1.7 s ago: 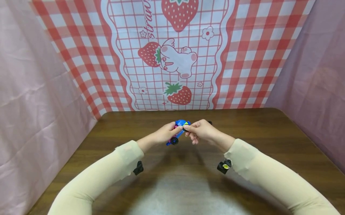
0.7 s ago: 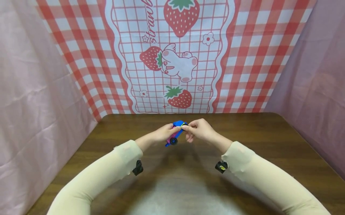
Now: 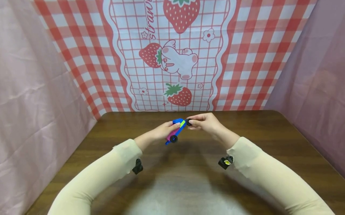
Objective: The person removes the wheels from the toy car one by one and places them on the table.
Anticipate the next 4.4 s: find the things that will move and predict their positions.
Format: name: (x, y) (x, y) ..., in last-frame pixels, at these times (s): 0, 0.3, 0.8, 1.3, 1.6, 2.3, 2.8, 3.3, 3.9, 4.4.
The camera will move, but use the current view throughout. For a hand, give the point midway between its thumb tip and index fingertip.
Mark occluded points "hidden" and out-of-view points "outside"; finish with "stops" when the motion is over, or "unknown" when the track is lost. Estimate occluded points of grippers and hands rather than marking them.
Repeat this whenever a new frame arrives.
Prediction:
black toy wheel: (189, 122) (193, 120) (198, 117) (207, 115) (214, 115) (218, 123) stops
right hand: (192, 120) (197, 117) (202, 115) (211, 113) (217, 114) (220, 121) (224, 122) stops

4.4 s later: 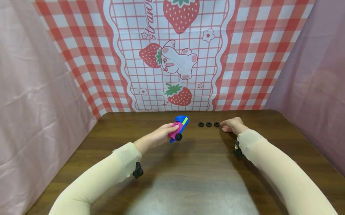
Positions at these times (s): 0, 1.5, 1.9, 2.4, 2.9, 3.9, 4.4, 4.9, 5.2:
black toy wheel: (178, 137) (180, 133) (180, 132) (181, 132) (181, 134) (178, 133) (183, 124) (188, 120) (194, 116)
right hand: (226, 123) (202, 124) (191, 129) (184, 133) (183, 137) (182, 137) (183, 129) (190, 123) (198, 117)

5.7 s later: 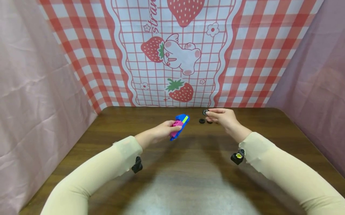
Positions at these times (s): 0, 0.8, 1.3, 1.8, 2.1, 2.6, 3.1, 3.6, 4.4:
blue and pink toy car: (179, 127) (180, 126) (181, 127) (182, 128) (182, 126) (181, 126) (180, 126) (182, 125) (186, 122)
black toy wheel: (206, 112) (218, 112) (225, 114) (226, 121) stops
left hand: (184, 125) (185, 125) (185, 126) (186, 126) (186, 125) (185, 125) (185, 125) (186, 126) (190, 123)
right hand: (210, 111) (222, 110) (228, 113) (229, 118) (231, 119) (234, 119) (233, 118) (230, 114) (210, 107)

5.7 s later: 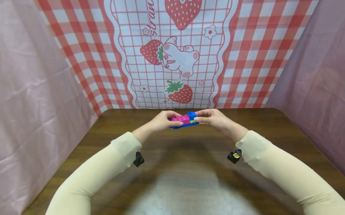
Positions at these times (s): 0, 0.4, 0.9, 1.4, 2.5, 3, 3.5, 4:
blue and pink toy car: (184, 121) (183, 116) (181, 115) (179, 117) (178, 124) stops
left hand: (186, 120) (183, 116) (179, 114) (177, 116) (175, 123) (174, 124) (173, 124) (171, 120)
right hand: (197, 116) (196, 113) (193, 114) (190, 117) (188, 124) (189, 126) (189, 126) (195, 120)

